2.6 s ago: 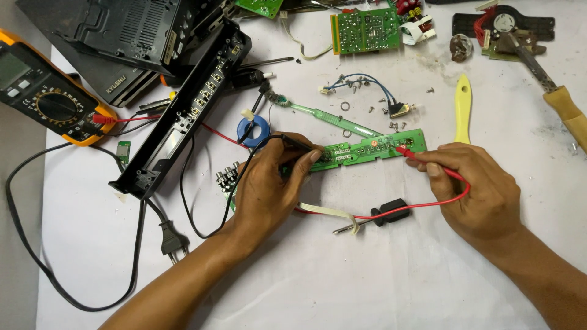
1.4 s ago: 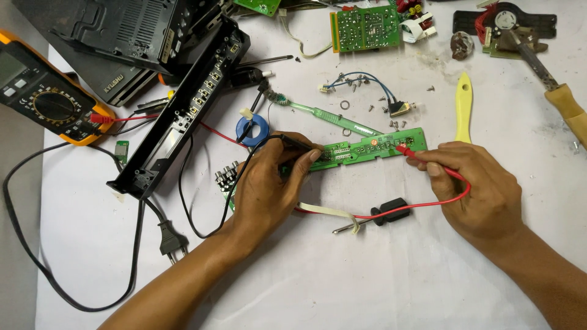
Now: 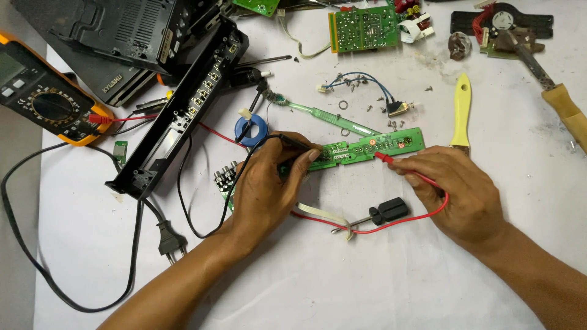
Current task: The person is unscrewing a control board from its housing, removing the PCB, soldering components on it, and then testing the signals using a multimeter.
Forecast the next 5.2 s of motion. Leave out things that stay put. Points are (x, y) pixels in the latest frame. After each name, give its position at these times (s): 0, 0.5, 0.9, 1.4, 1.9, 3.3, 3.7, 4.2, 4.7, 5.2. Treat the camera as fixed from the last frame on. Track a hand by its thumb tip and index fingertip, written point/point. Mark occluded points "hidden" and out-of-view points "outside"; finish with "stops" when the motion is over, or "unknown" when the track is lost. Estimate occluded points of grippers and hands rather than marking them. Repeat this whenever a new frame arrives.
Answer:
black multimeter probe: (296, 143) (297, 143) (294, 141) (283, 137) (274, 164) (264, 150) (270, 153) stops
left hand: (314, 153)/(302, 154) (313, 154)/(300, 156) (311, 151)/(299, 152) (298, 143)/(294, 143) (287, 166)/(285, 153) (278, 156)/(271, 155) (283, 160)/(281, 154) (283, 162)/(281, 156) (282, 159)/(273, 155) (282, 158)/(270, 155)

